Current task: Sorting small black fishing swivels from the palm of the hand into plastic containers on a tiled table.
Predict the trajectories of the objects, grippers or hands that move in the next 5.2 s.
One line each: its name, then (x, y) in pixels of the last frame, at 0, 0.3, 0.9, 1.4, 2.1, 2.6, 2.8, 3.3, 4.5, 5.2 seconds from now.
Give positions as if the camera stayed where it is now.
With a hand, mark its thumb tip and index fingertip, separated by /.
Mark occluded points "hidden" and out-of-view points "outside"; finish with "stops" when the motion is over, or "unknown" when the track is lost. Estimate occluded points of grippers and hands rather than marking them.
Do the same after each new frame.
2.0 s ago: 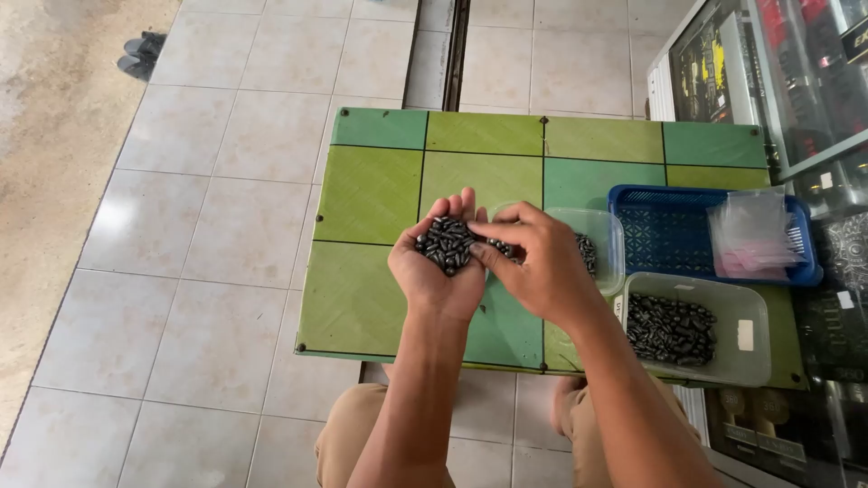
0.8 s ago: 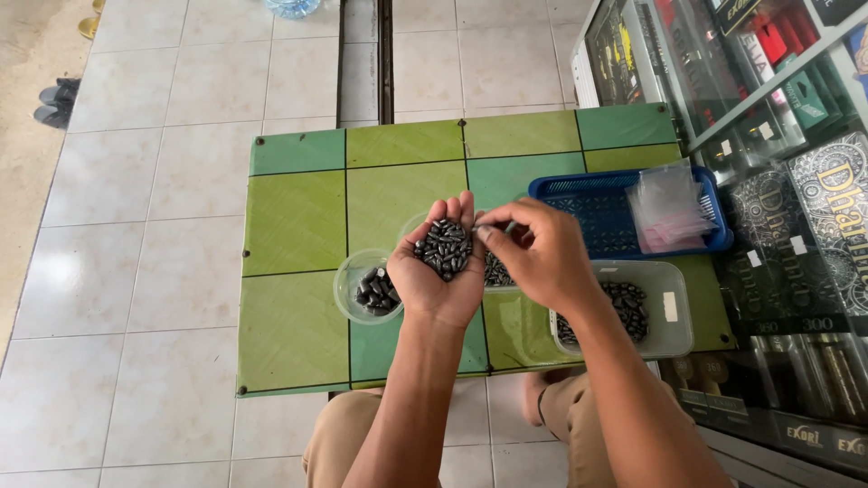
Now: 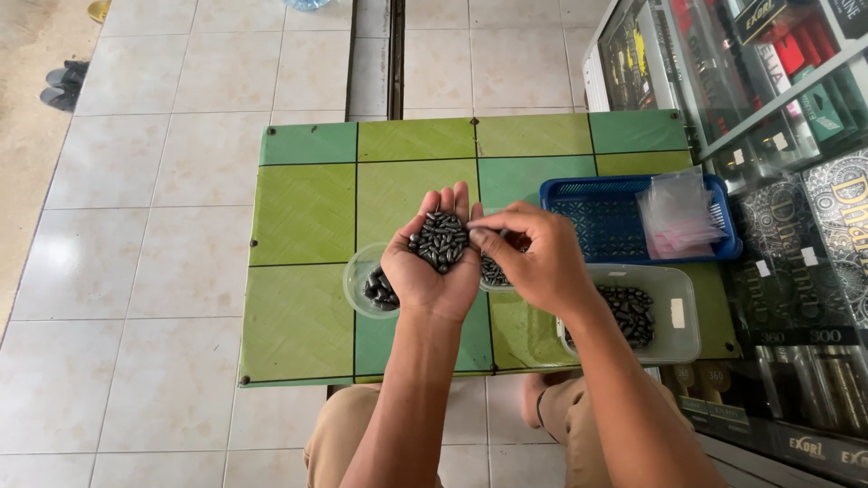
handful of small black fishing swivels: (439, 240) (437, 242) (439, 243) (434, 243) (434, 244) (434, 247) (440, 246) (446, 252) (392, 255) (396, 254)
left hand: (423, 222)/(434, 194) (420, 223)/(431, 197) (424, 224)/(435, 198) (420, 224)/(431, 198) (422, 227)/(433, 200) (426, 227)/(434, 202) (432, 227)/(439, 202) (436, 228)/(450, 207) (374, 235)/(392, 213) (380, 236)/(393, 213)
right hand: (473, 229)/(468, 222) (495, 216)/(482, 198) (480, 234)/(464, 224) (470, 248)/(450, 230) (526, 217)/(512, 203) (468, 251)/(450, 243) (469, 245)/(451, 239) (463, 233)/(449, 219) (390, 275)/(378, 268) (397, 286)/(392, 277)

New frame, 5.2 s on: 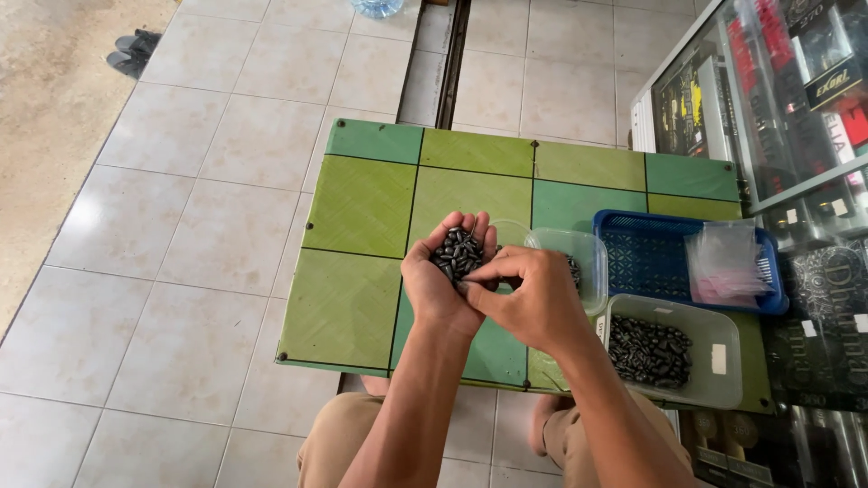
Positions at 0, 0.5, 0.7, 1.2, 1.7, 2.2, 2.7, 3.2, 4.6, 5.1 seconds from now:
handful of small black fishing swivels: (457, 255) (463, 255) (454, 252) (469, 257) (502, 254) (521, 257) (503, 255) stops
left hand: (446, 236)/(461, 216) (449, 231)/(465, 217) (433, 229)/(450, 221) (461, 237)/(472, 226) (486, 230)/(501, 224) (507, 232)/(521, 227) (485, 230)/(501, 224) (489, 233)/(503, 220) (486, 231)/(505, 217) (489, 233)/(511, 216)
right hand: (467, 285)/(463, 275) (496, 259)/(489, 256) (526, 243)/(522, 223) (493, 255)/(491, 244) (538, 255)/(534, 245) (564, 243)/(565, 239) (545, 256)/(538, 249) (563, 246)/(553, 219) (544, 258)/(532, 248) (574, 252)/(562, 210)

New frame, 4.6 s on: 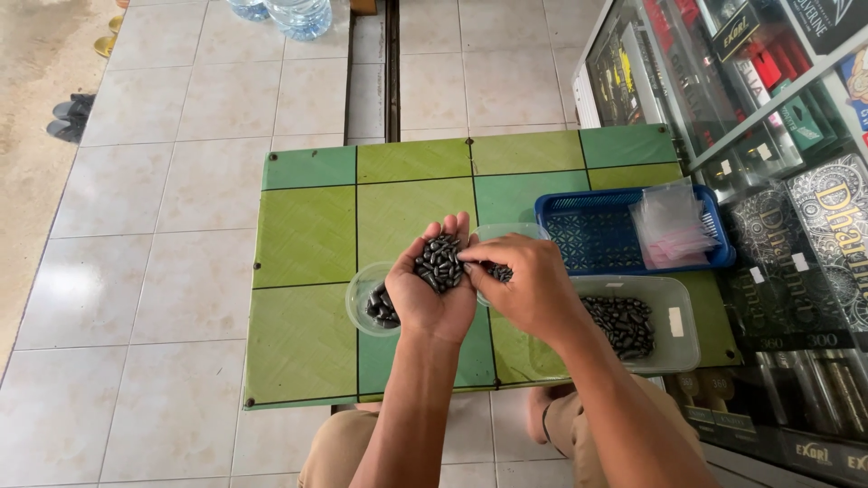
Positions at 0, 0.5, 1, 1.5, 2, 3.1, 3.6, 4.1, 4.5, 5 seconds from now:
handful of small black fishing swivels: (439, 262) (440, 260) (442, 262) (442, 262) (439, 262) (444, 267) (460, 264) (451, 273) (465, 283) (400, 279)
left hand: (422, 241)/(436, 224) (423, 243)/(440, 222) (428, 242)/(442, 226) (426, 240)/(440, 229) (424, 242)/(438, 228) (429, 246)/(442, 234) (448, 245)/(460, 229) (436, 252)/(451, 236) (456, 257)/(470, 244) (387, 260)/(402, 234)
right hand: (470, 261)/(457, 254) (494, 251)/(478, 211) (463, 254)/(454, 253) (492, 241)/(480, 224) (469, 258)/(456, 254) (478, 256)/(458, 248) (494, 271)/(478, 260) (510, 247)/(508, 238) (479, 263)/(465, 251) (453, 238)/(450, 226)

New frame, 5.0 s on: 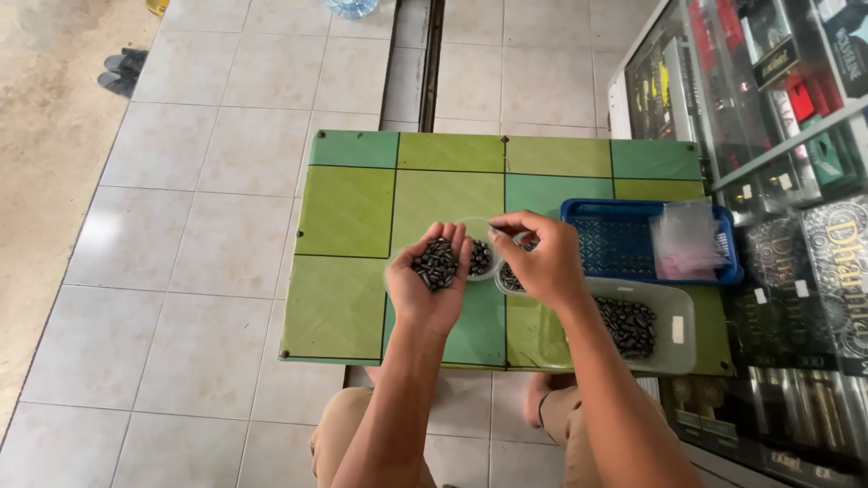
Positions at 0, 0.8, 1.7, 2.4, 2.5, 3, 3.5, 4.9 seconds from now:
handful of small black fishing swivels: (435, 264) (455, 275) (457, 265) (476, 266) stops
left hand: (427, 245)/(441, 224) (446, 246)/(465, 227) (445, 241)/(462, 227) (462, 243)/(482, 234) (460, 244)/(480, 230) (463, 245)/(485, 228) stops
right hand: (491, 233)/(489, 223) (460, 261)/(453, 250) (484, 267)/(462, 252) (543, 250)/(525, 231) (513, 265)/(496, 227) (504, 262)/(489, 257) (557, 254)/(546, 231) (516, 261)/(505, 253)

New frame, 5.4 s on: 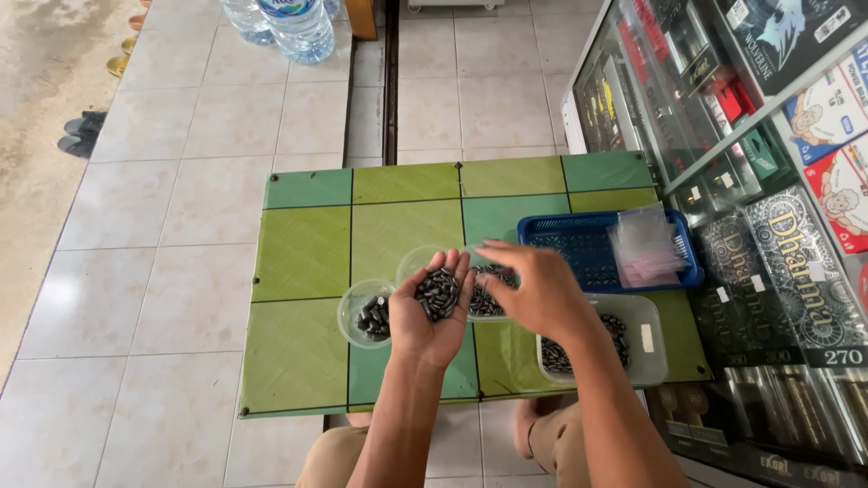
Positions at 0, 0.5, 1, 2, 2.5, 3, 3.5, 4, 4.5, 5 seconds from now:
handful of small black fishing swivels: (437, 294) (443, 293) (441, 292) (448, 295) (438, 286) (429, 288) (429, 287) (424, 288) (421, 288) (393, 286)
left hand: (425, 272)/(445, 253) (435, 269)/(449, 250) (431, 273)/(446, 254) (431, 268)/(448, 256) (420, 264)/(438, 250) (413, 266)/(430, 250) (411, 265)/(428, 246) (408, 266)/(423, 246) (407, 265)/(421, 247) (374, 269)/(387, 247)
right hand: (485, 273)/(472, 249) (471, 287)/(452, 287) (508, 269)/(498, 260) (461, 277)/(451, 274) (469, 284)/(448, 259) (493, 271)/(483, 266) (458, 278)/(448, 269) (496, 262)/(496, 266) (438, 288)/(427, 282) (449, 262)/(443, 255)

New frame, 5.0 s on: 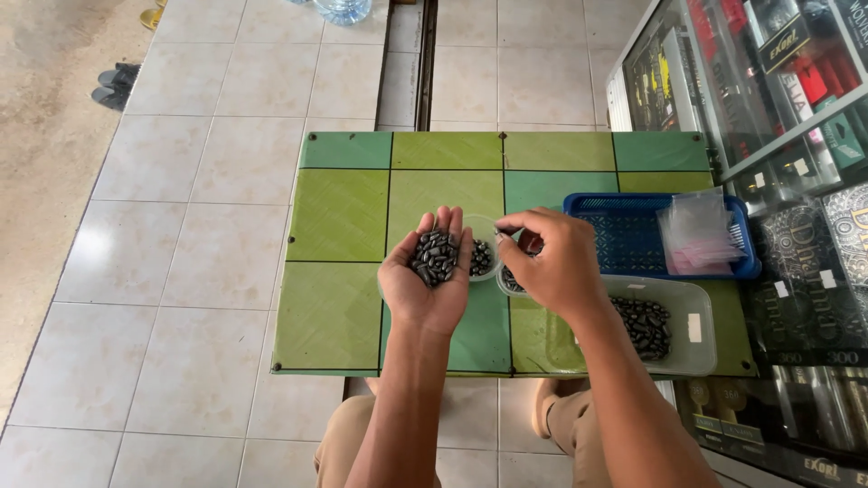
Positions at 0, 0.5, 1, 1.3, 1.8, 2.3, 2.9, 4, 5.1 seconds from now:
handful of small black fishing swivels: (434, 256) (443, 261) (467, 259) (474, 258) (474, 264) (472, 261) stops
left hand: (416, 237)/(431, 215) (429, 240)/(445, 218) (455, 238)/(473, 217) (463, 239)/(479, 212) (466, 243)/(485, 220) (462, 239)/(480, 218) (457, 240)/(476, 218) stops
right hand: (500, 234)/(495, 226) (472, 258)/(457, 252) (555, 240)/(549, 233) (516, 262)/(491, 221) (502, 252)/(488, 252) (531, 240)/(516, 227) (540, 242)/(536, 231) (505, 265)/(487, 219) (501, 257)/(485, 238)

